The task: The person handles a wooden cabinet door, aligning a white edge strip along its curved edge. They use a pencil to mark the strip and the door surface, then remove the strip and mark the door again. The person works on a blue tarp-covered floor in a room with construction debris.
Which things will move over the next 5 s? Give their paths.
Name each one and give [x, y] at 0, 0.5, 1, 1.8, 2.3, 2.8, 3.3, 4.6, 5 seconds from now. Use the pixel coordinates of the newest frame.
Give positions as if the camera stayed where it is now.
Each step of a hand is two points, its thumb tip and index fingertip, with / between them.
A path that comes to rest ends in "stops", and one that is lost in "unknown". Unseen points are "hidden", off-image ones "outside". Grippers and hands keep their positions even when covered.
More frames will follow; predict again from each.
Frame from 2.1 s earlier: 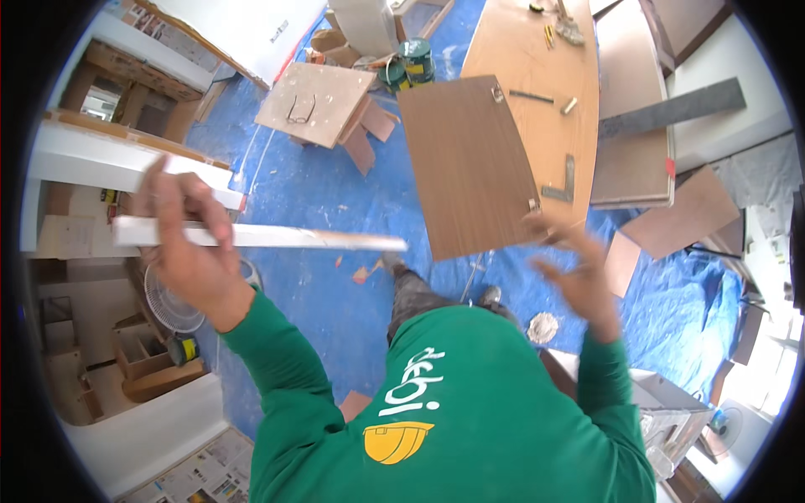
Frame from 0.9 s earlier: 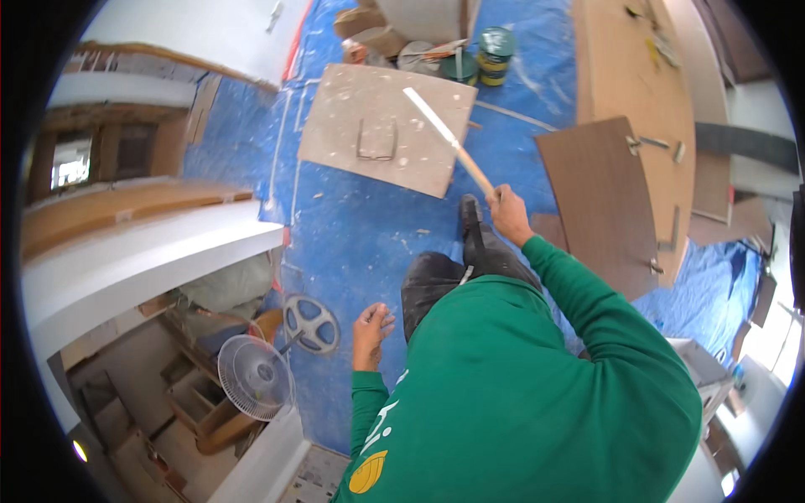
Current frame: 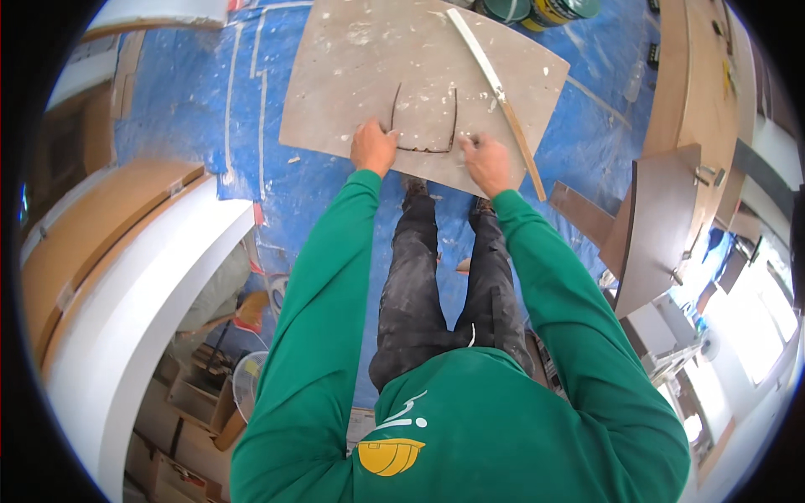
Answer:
white and bare-wood strip: [502, 99] [502, 99] [502, 99] [502, 99] [502, 99] [502, 99] [495, 98] [617, 348] [610, 365]
tortoiseshell eyeglasses: [424, 143] [423, 151] [441, 184] outside hidden hidden hidden hidden hidden
left hand: [394, 129]/[381, 129] [390, 136]/[377, 136] [413, 159]/[406, 148] outside unknown
right hand: [460, 140]/[471, 141] [464, 153]/[473, 158] [475, 190]/[482, 187] outside outside outside [511, 171]/[522, 162] [562, 382]/[548, 375] [557, 393]/[545, 387]

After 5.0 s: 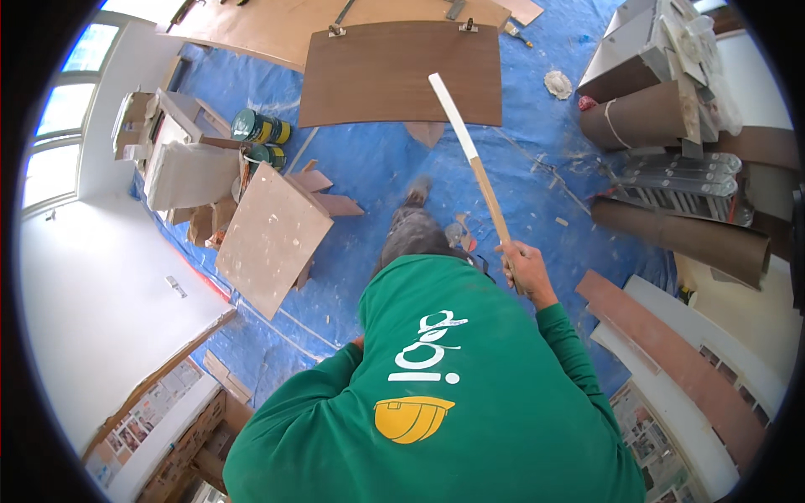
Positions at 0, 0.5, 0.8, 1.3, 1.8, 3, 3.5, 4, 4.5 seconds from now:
white and bare-wood strip: [475, 162] [519, 108] [535, 70] [551, 95] [564, 126] [539, 116] [545, 106] [571, 94] [566, 40]
brown cabinet door with hinges: [401, 72] [401, 72] [401, 72] [401, 72] [401, 72] [414, 103] [410, 89] [387, 74] [380, 54]
left hand: [374, 325]/[376, 331] [392, 260]/[391, 267] [403, 221]/[403, 230] [426, 193]/[415, 191] [508, 143]/[489, 117] [466, 116]/[475, 129] [469, 113]/[463, 117] [447, 91]/[440, 95] [406, 45]/[412, 55]
right hand: [505, 242]/[498, 252] [528, 190]/[517, 201] [545, 148]/[536, 162] [564, 170]/[569, 182] [577, 194]/[583, 204] [545, 183]/[551, 194] [548, 176]/[554, 186] [575, 171]/[579, 180] [574, 121]/[580, 133]

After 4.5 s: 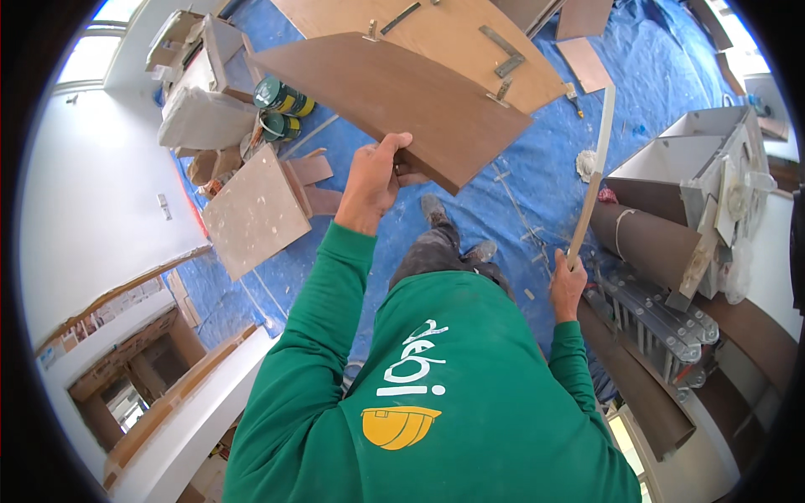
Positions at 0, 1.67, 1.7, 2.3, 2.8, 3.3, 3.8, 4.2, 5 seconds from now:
white and bare-wood strip: [596, 176] [478, 32] [473, 33] [462, 44] stops
brown cabinet door with hinges: [400, 101] [403, 131] [401, 133] [401, 127] [397, 125] [392, 124] [392, 122] [392, 121] [381, 117]
left hand: [405, 135]/[414, 139] [392, 212]/[399, 215] [392, 209]/[400, 213] [390, 196]/[401, 200] [396, 194]/[408, 198] [403, 193]/[412, 195] [403, 195]/[414, 197] [402, 195]/[413, 196] [409, 213]/[409, 205]
right hand: [560, 250]/[560, 263] [505, 92]/[514, 87] [506, 92]/[515, 86] [431, 190]/[439, 182] [419, 185]/[430, 177] [421, 185]/[434, 179] [425, 183]/[437, 178] [420, 183]/[433, 177] [440, 195]/[442, 185]

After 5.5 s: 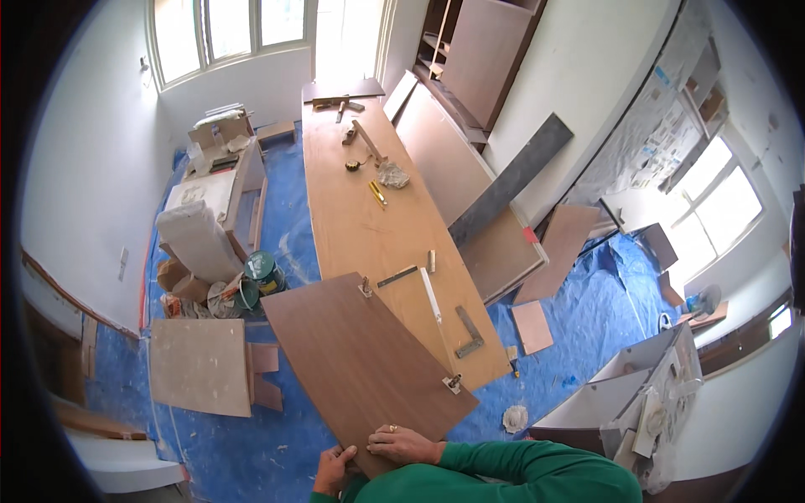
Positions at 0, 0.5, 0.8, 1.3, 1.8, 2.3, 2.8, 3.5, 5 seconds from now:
brown cabinet door with hinges: [361, 365] [359, 368] [362, 374] [363, 385] stops
right hand: [381, 452]/[369, 446] [379, 455]/[369, 447] [388, 452]/[376, 444] [382, 449]/[370, 444] [386, 450]/[374, 446] [398, 453]/[384, 448] [384, 451]/[362, 440] [390, 457]/[370, 444] [393, 451]/[377, 445]

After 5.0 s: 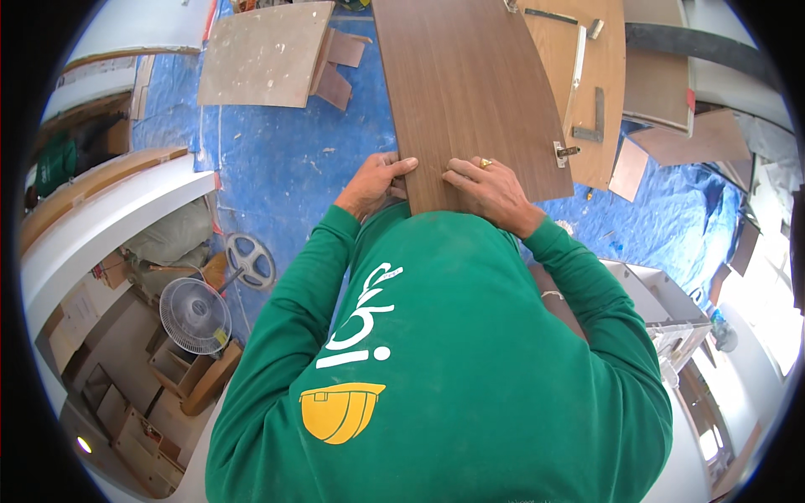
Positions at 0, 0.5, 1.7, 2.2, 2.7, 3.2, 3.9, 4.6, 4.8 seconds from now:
white and bare-wood strip: [575, 86] [575, 86] [575, 86] [575, 86] [575, 86] [580, 84] [581, 107] [579, 110] [575, 123]
brown cabinet door with hinges: [468, 94] [469, 94] [462, 111] [450, 108] [444, 91] [434, 91] [439, 95] [438, 96] [448, 93]
left hand: [413, 158]/[420, 163] [412, 159]/[419, 163] [417, 175]/[411, 172] [415, 177]/[411, 172] [403, 174]/[398, 168] [401, 170]/[393, 168] [405, 173]/[398, 174] [400, 153]/[394, 159] [407, 142]/[401, 151]
right hand: [463, 191]/[449, 174] [451, 199]/[440, 174] [556, 184]/[554, 182] [534, 187]/[534, 187] [523, 191]/[524, 193] [548, 166]/[559, 169] [547, 190]/[554, 189] [543, 189]/[550, 197] [527, 187]/[526, 197]

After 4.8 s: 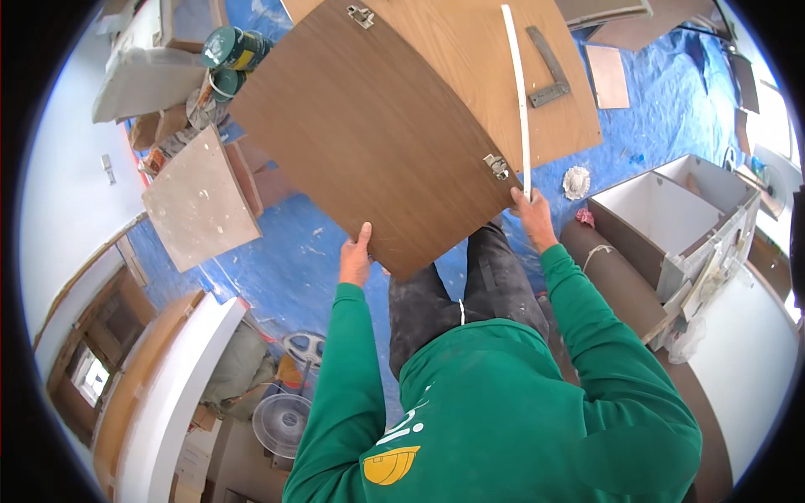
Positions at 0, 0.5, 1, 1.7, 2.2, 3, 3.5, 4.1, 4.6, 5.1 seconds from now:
white and bare-wood strip: [523, 99] [537, 73] [570, 81] [566, 198] [493, 210] [492, 247] [477, 278] [473, 284] [465, 275] [471, 276]
brown cabinet door with hinges: [375, 136] [378, 122] [389, 123] [402, 120] [404, 129] stops
left hand: [366, 223]/[369, 226] [381, 212]/[385, 215] [398, 206]/[400, 216] [420, 232]/[409, 240] [487, 192]/[473, 189] [436, 224]/[461, 197] [417, 236]/[444, 212] [429, 252]/[445, 216] [426, 258]/[443, 224] [422, 236]/[439, 213]
right hand: [513, 189]/[518, 197] [521, 162]/[534, 166] [545, 166]/[552, 168] [501, 257]/[491, 272] [426, 276]/[422, 283] [413, 288]/[412, 293] [403, 310]/[399, 314] [409, 321]/[406, 323] stops

